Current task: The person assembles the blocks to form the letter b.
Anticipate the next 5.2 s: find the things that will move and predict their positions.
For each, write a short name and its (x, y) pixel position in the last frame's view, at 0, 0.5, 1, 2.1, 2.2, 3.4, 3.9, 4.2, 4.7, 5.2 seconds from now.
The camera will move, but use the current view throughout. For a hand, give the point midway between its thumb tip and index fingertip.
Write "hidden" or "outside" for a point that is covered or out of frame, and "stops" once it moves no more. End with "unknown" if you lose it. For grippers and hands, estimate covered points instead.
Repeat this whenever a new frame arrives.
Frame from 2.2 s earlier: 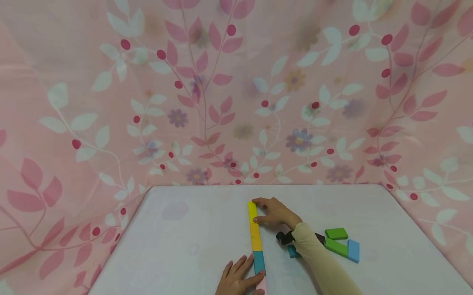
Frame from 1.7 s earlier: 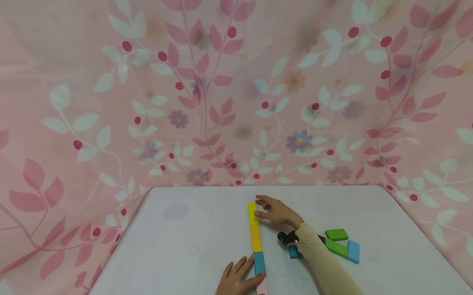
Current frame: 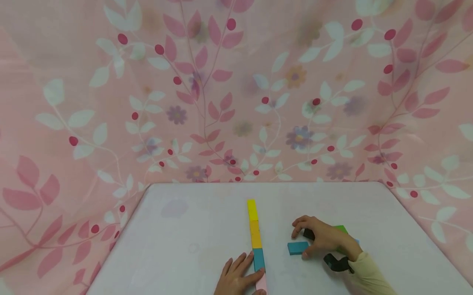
teal block: (298, 247) (291, 236) (283, 233) (271, 229) stops
right hand: (297, 248) (289, 237) (283, 232) (270, 229) (270, 229) (268, 231) (269, 229) (279, 221) (312, 234) (309, 234)

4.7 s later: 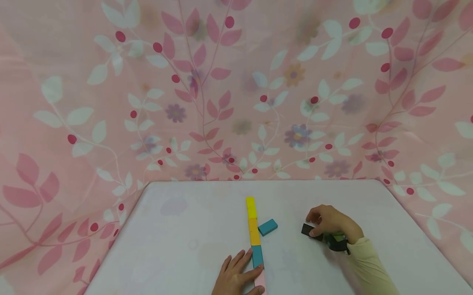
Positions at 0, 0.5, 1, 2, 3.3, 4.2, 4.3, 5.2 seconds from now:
black block: (310, 231) (307, 230) (303, 228) (293, 228) (288, 228) stops
right hand: (310, 231) (307, 232) (302, 230) (292, 230) (286, 230) (283, 227) stops

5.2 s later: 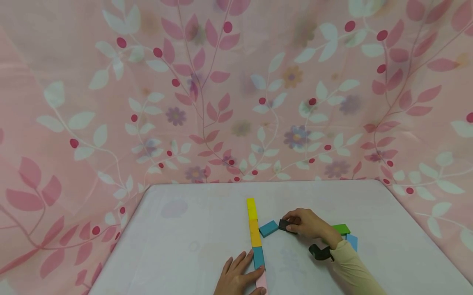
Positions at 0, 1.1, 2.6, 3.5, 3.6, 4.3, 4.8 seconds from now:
green block: hidden (335, 241) (326, 246) (314, 243) (312, 244) (305, 244) (303, 243)
right hand: (283, 226) (332, 221) (329, 238) (310, 243) (309, 243) (303, 244) (302, 243)

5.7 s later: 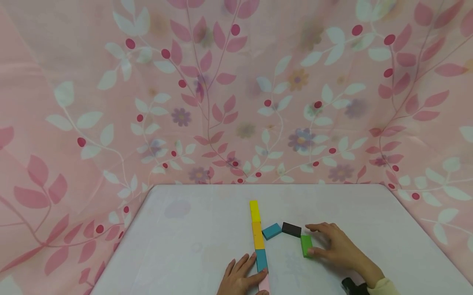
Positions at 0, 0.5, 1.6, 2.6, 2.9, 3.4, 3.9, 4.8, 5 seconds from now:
green block: hidden (340, 247) (340, 248) (332, 274) (321, 281) (303, 283) (289, 283) (282, 284) (282, 285)
right hand: (307, 241) (338, 243) (339, 248) (330, 278) (319, 285) (302, 288) (286, 287) (279, 285) (280, 284)

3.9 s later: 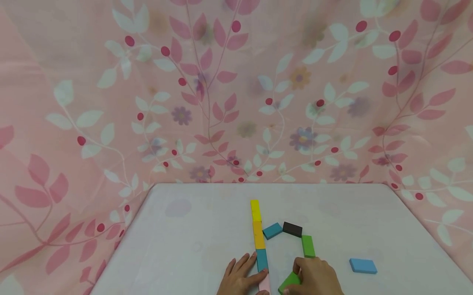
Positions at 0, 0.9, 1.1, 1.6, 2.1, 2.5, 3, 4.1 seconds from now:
light blue block: (363, 265) (363, 265) (363, 265) (363, 265) (363, 265) (363, 265) (363, 265) (339, 274)
right hand: (286, 287) (280, 286) (280, 284) (284, 287) (284, 288) (298, 269) (366, 265) (339, 279)

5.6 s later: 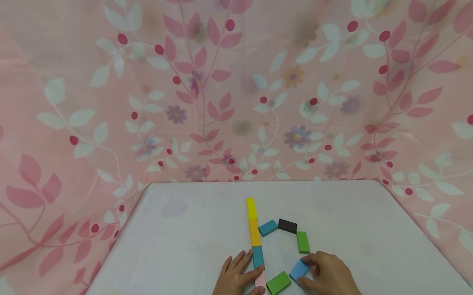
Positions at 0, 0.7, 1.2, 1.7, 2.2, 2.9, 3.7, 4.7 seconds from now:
right hand: (298, 275) (295, 273) (295, 271) (284, 280) (283, 285) stops

